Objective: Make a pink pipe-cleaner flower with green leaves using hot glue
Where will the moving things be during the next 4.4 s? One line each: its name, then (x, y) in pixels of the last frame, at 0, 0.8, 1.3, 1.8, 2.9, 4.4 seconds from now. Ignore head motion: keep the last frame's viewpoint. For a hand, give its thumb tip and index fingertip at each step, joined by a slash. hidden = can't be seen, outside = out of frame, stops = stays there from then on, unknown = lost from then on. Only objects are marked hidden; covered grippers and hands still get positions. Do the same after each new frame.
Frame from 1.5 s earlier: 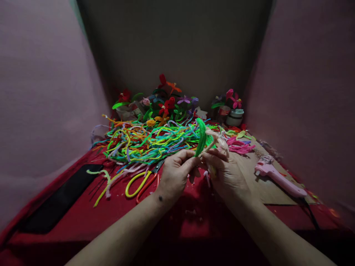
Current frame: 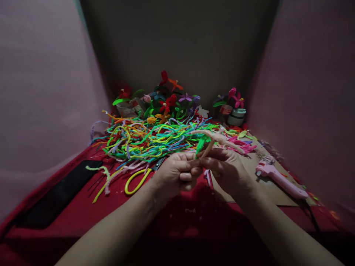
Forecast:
pale pink pipe-cleaner flower with green leaves: (210, 142) (208, 139) (226, 135) (219, 140) (209, 142) (212, 142)
left hand: (202, 161)/(206, 162) (201, 157)/(199, 164) (193, 155)/(190, 159) (209, 161)/(206, 157) (204, 160)/(206, 160) (204, 159)/(203, 164)
right hand: (202, 162)/(201, 157) (203, 156)/(205, 153) (217, 150)/(219, 147) (209, 152)/(211, 144) (206, 158)/(204, 153) (203, 159)/(203, 153)

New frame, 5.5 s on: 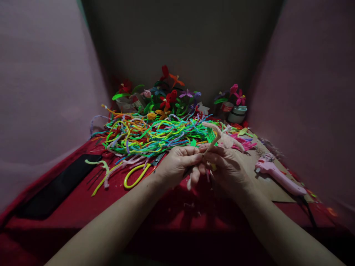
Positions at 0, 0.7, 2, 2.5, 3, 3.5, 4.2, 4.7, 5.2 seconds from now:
pale pink pipe-cleaner flower with green leaves: (215, 138) (219, 132) (213, 135) (211, 136) (215, 138) (212, 139) (217, 140) (214, 137) (220, 136)
left hand: (205, 155)/(205, 167) (190, 156)/(186, 159) (204, 150)/(204, 149) (202, 156)/(203, 153) (201, 154)/(206, 152) (201, 153)/(201, 150) (205, 156)/(202, 155) (199, 154)/(203, 155) (208, 156)/(208, 156)
right hand: (206, 156)/(203, 151) (215, 147)/(216, 143) (208, 150)/(210, 147) (207, 152)/(207, 148) (207, 151)/(210, 158) (207, 154)/(205, 151) (207, 157)/(206, 135) (206, 150)/(203, 147) (205, 156)/(203, 147)

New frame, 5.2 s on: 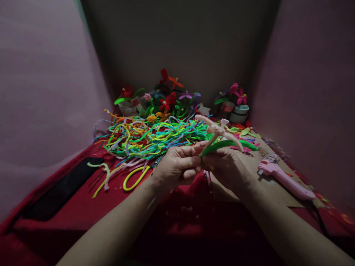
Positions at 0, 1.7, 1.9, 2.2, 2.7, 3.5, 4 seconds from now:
pale pink pipe-cleaner flower with green leaves: (216, 137) (207, 137) (208, 137) (207, 137) (208, 139) (212, 138) (211, 139)
left hand: (204, 159)/(205, 159) (196, 153)/(192, 163) (198, 153)/(193, 163) (198, 158)/(199, 163) (198, 157)/(199, 166) (201, 161)/(204, 163) (194, 157)/(195, 167)
right hand: (201, 159)/(199, 149) (197, 158)/(202, 137) (199, 156)/(199, 140) (200, 159)/(194, 155) (199, 157)/(198, 153) (202, 159)/(200, 153) unknown

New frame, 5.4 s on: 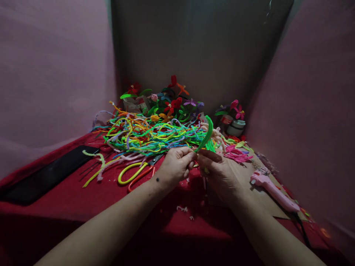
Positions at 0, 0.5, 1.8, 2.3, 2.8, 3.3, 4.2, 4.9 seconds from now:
left hand: (199, 153)/(195, 163) (199, 154)/(197, 159) (197, 157)/(197, 165) (202, 156)/(197, 163) (200, 161)/(201, 161) (199, 155)/(196, 164) (195, 156)/(195, 165) (202, 157)/(200, 167)
right hand: (200, 158)/(198, 154) (201, 156)/(200, 154) (200, 157)/(197, 153) (201, 156)/(197, 156) (204, 155)/(202, 155) (202, 157)/(199, 158) (201, 156)/(204, 165) (204, 156)/(205, 155)

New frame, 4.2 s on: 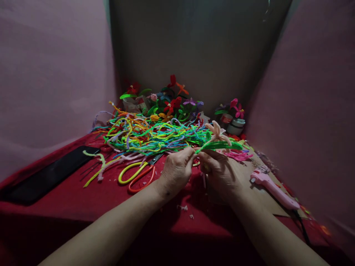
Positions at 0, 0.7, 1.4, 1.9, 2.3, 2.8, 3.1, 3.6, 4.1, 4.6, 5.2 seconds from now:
pale pink pipe-cleaner flower with green leaves: (214, 141) (214, 136) (208, 139) (209, 139) (210, 139) (211, 139) (210, 139) (212, 138) (206, 127) (202, 132) (203, 133)
left hand: (194, 155)/(194, 164) (201, 156)/(200, 166) (196, 155)/(195, 163) (200, 155)/(196, 160) (203, 155)/(205, 161) (202, 155)/(200, 162) (201, 154)/(200, 157) (201, 154)/(204, 158) (191, 146)/(192, 152) (190, 147)/(188, 154) (192, 147)/(189, 157)
right hand: (201, 155)/(203, 164) (204, 155)/(204, 154) (200, 156)/(198, 156) (202, 157)/(200, 154) (204, 157)/(203, 153) (203, 156)/(201, 155) (202, 155)/(198, 154) (201, 157)/(200, 158) (195, 140)/(194, 140) (192, 144)/(190, 146) (193, 147)/(195, 147)

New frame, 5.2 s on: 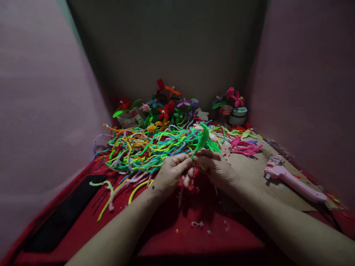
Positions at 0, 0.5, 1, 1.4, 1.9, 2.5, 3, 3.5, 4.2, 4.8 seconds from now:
left hand: (194, 159)/(193, 171) (191, 163)/(193, 166) (192, 157)/(189, 166) (191, 161)/(192, 167) (192, 163)/(194, 162) (194, 159)/(194, 167) (193, 160)/(195, 165) (192, 160)/(191, 167) (195, 164)/(196, 169) (193, 159)/(192, 166)
right hand: (196, 159)/(197, 158) (193, 160)/(194, 158) (196, 157)/(193, 158) (196, 162)/(190, 156) (197, 159)/(194, 157) (194, 159)/(191, 158) (195, 159)/(198, 160) (192, 161)/(193, 164) (195, 161)/(197, 162) (193, 160)/(191, 160)

